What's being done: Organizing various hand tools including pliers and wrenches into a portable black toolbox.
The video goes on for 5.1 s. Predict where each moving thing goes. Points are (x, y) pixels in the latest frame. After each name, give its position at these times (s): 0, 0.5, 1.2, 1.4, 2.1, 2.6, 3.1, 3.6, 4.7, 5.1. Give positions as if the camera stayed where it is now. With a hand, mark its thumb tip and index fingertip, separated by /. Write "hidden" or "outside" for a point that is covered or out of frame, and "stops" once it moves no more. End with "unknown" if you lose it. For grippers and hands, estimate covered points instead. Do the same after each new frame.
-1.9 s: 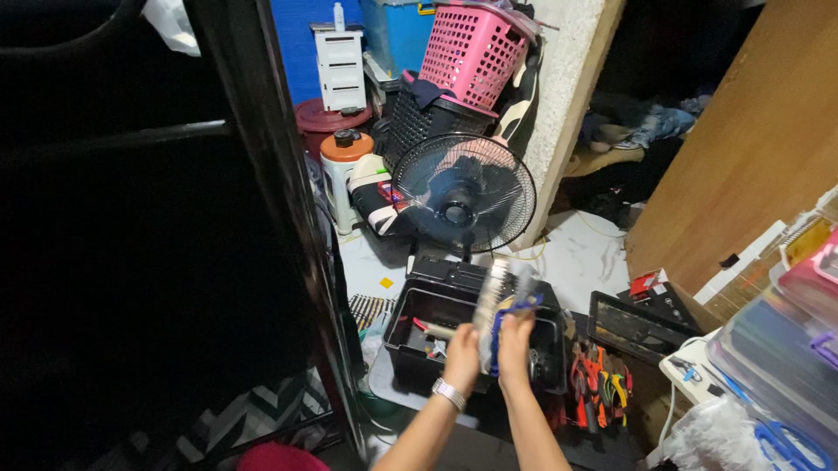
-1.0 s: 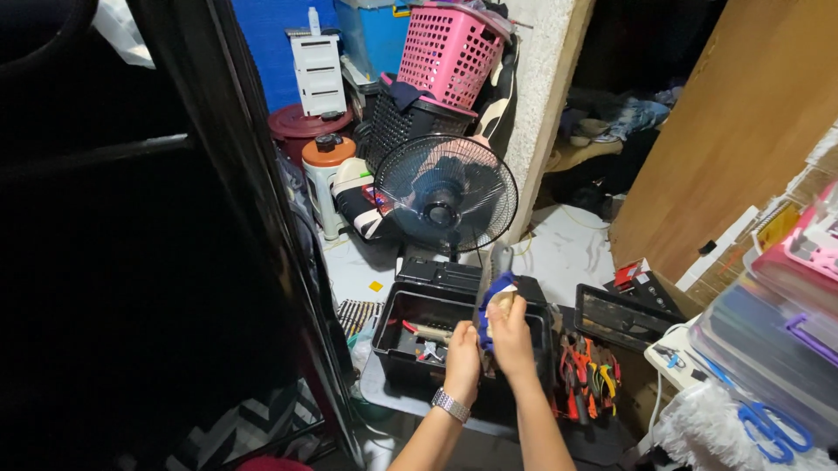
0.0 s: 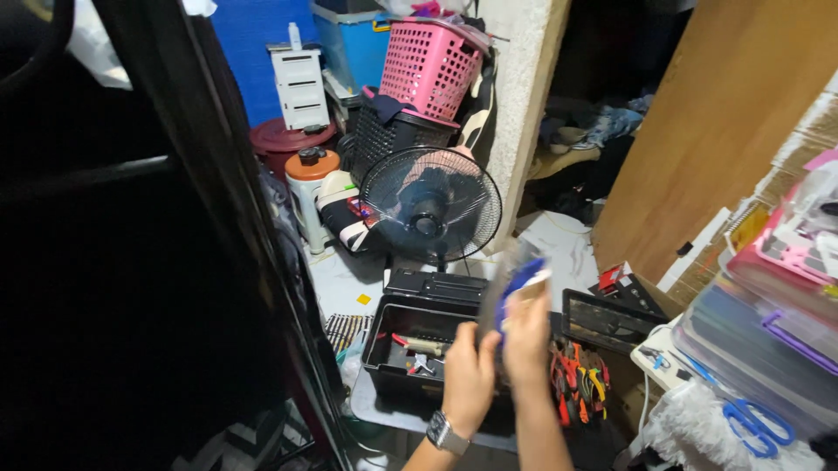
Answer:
blue and beige cloth: (522, 285) (504, 306) (489, 295) (474, 309) (489, 305) (468, 298) (441, 309) (413, 338) (465, 291) (485, 307)
long dark gray tool: (503, 288) (493, 287) (480, 277) (467, 274) (488, 300) (450, 309) (419, 290) (388, 301) (465, 299) (432, 277)
left hand: (493, 332)/(482, 326) (478, 328)/(467, 326) (469, 315)/(463, 316) (455, 310)/(447, 309) (469, 331)/(477, 343) (430, 318)/(467, 338) (428, 311)/(453, 311) (407, 311)/(425, 314) (473, 336)/(454, 308) (467, 309)/(446, 299)
right hand: (516, 293)/(537, 268) (500, 309)/(509, 298) (477, 316)/(499, 292) (468, 320)/(481, 291) (494, 302)/(500, 287) (473, 310)/(479, 283) (436, 332)/(434, 310) (427, 350)/(417, 332) (500, 285)/(474, 280) (504, 287)/(480, 286)

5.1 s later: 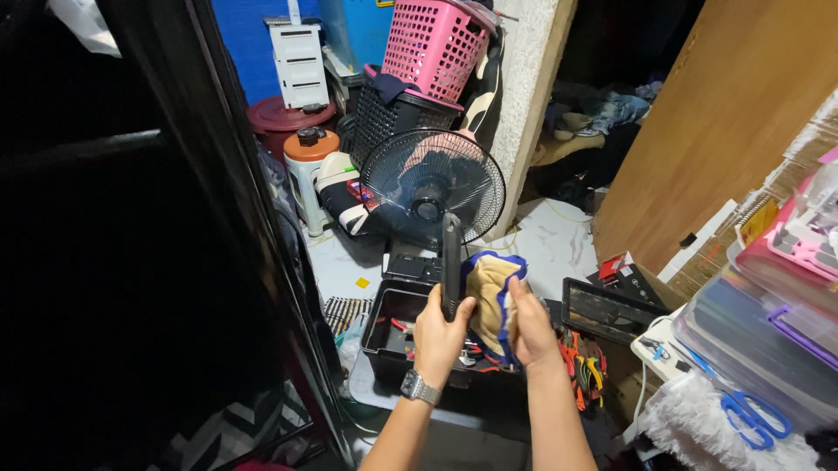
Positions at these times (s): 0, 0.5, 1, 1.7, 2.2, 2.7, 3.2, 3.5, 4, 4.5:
blue and beige cloth: (491, 298) (456, 342) (483, 289) (547, 302) (522, 313) (540, 318) (529, 320) (524, 321) (521, 319) (524, 305)
long dark gray tool: (450, 268) (426, 272) (475, 283) (475, 308) (464, 342) (429, 340) (429, 340) (429, 340) (429, 340) hidden
ratchet wrench with red grip: (511, 353) (511, 353) (511, 353) (511, 353) (511, 353) (511, 353) (500, 341) (493, 334) (483, 323) (458, 302)
left hand: (474, 300)/(453, 290) (445, 295)/(430, 291) (466, 337)/(446, 292) (445, 340)/(443, 299) (431, 356)/(444, 332) (477, 344)/(473, 340) (518, 350)/(510, 338) (507, 354)/(501, 347) (495, 327)/(497, 327) (452, 293)/(455, 279)
right hand: (511, 279)/(486, 277) (452, 307)/(438, 308) (480, 289)/(490, 273) (560, 292)/(564, 288) (518, 327)/(534, 310) (526, 326)/(554, 315) (519, 335)/(545, 318) (515, 336)/(540, 317) (512, 331)/(535, 314) (524, 317)/(540, 302)

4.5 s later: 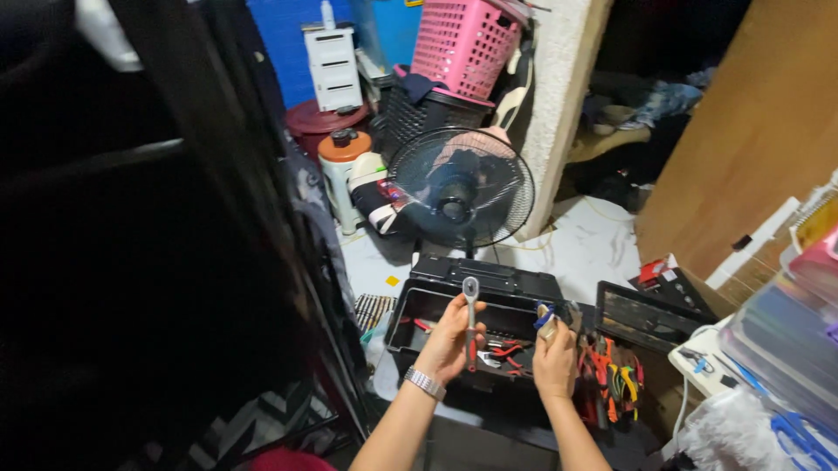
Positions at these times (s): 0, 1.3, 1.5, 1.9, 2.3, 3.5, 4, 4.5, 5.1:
blue and beige cloth: (545, 322) (514, 352) (517, 354) (516, 351) (508, 356) (517, 352) (532, 357) stops
ratchet wrench with red grip: (471, 321) (488, 324) (492, 323) (490, 318) (492, 318) (499, 308) stops
left hand: (467, 310)/(471, 294) (463, 304)/(457, 295) (461, 310)/(467, 294) (480, 309)/(470, 295) (479, 287)/(466, 303) (478, 287)/(478, 308) (483, 303)/(474, 298) (480, 285)/(481, 305) (478, 301)/(472, 297)
right hand: (544, 335)/(562, 319) (500, 355)/(510, 338) (506, 357)/(515, 339) (501, 355)/(516, 336) (499, 360)/(518, 343) (523, 355)/(533, 339) (514, 352)/(536, 335) (526, 354)/(537, 338) (515, 356)/(534, 333)

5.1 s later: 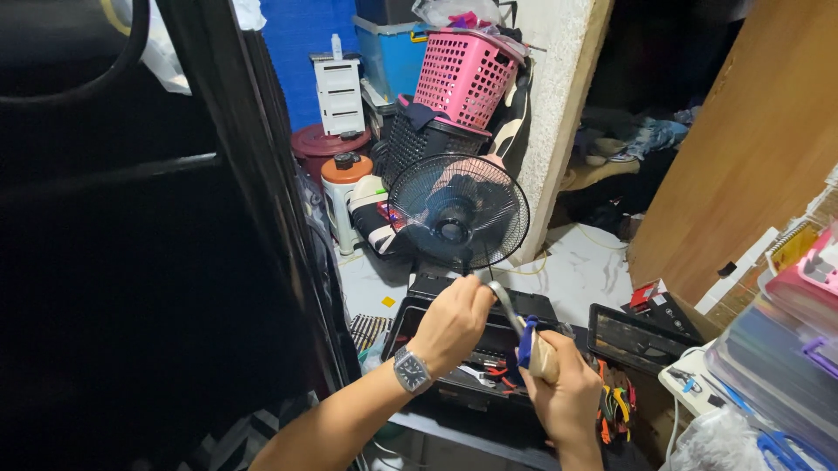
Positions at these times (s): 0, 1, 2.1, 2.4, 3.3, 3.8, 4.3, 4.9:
blue and beige cloth: (537, 352) (527, 363) (513, 356) (511, 358) (528, 353) (523, 357) (533, 359) (533, 360)
right hand: (522, 357)/(541, 334) (510, 367)/(536, 343) (516, 371)/(528, 342) (516, 373)/(527, 344) (516, 350)/(527, 335) (517, 362)/(531, 342) (531, 368)/(540, 343) (522, 365)/(541, 342)

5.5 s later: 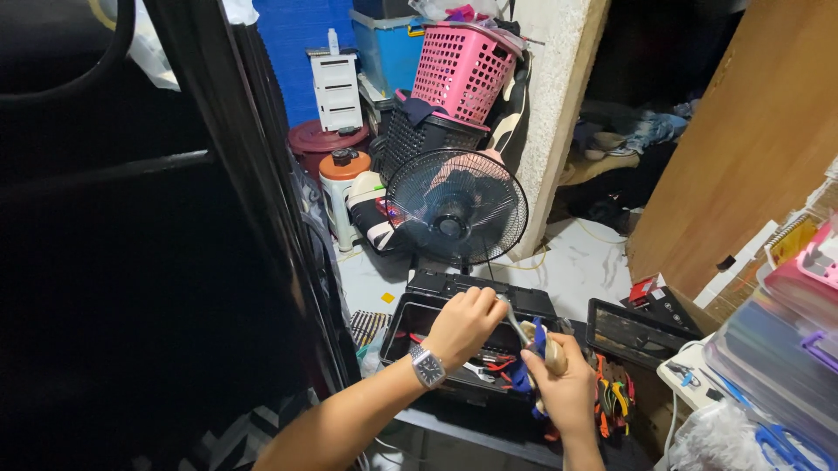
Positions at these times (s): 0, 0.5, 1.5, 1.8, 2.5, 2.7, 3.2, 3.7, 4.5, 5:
blue and beige cloth: (541, 357) (536, 355) (534, 357) (537, 355) (525, 354) (581, 322) (525, 312) (528, 308) (510, 342) (502, 316)
ratchet wrench with red grip: (517, 326) (511, 318) (509, 321) (512, 323) (496, 327) (494, 335) (516, 339) (513, 342) (518, 305) (483, 285)
left hand: (491, 315)/(494, 307) (497, 300)/(489, 313) (492, 302)/(487, 311) (489, 315)/(493, 305) (497, 315)/(501, 329) (488, 314)/(502, 333) (517, 350)/(510, 348) (517, 349)/(520, 356) (479, 305)/(475, 295) (495, 282)/(479, 265)
right hand: (525, 353)/(543, 340) (520, 358)/(541, 339) (518, 358)/(539, 339) (523, 353)/(540, 342) (535, 344)/(529, 340) (598, 325)/(592, 309) (550, 288)/(539, 300) (544, 299)/(537, 299) (519, 324)/(509, 317) (485, 338)/(501, 304)

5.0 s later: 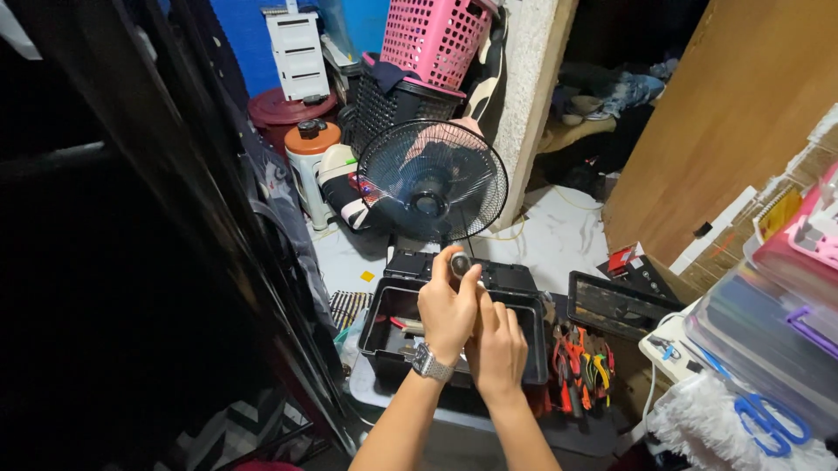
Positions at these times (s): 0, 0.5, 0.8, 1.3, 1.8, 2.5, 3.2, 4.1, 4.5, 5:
blue and beige cloth: (483, 298) (493, 326) (518, 335) (497, 330) (538, 325) (555, 332) (534, 328) (497, 308) (516, 318) (520, 329)
ratchet wrench with red grip: (462, 271) (439, 258) (468, 342) (419, 359) stops
dark metal pliers: hidden (554, 307) (554, 307) (554, 307) (552, 310) (550, 313) (524, 341) (496, 327) (515, 318) (521, 329)
left hand: (475, 265)/(457, 248) (436, 257)/(427, 242) (476, 341)/(475, 332) (459, 346)/(463, 342) (464, 333)/(457, 334) (460, 331)/(454, 335) (464, 323)/(459, 327) (494, 335)/(485, 331) (501, 326)/(500, 332) (504, 331)/(501, 341)
right hand: (467, 322)/(482, 287) (492, 316)/(505, 305) (520, 327)/(527, 319) (499, 338)/(505, 329) (547, 301)/(549, 310) (556, 336)/(563, 336) (528, 306)/(531, 303) (507, 303)/(507, 299) (532, 303)/(510, 301) (557, 313)/(528, 305)

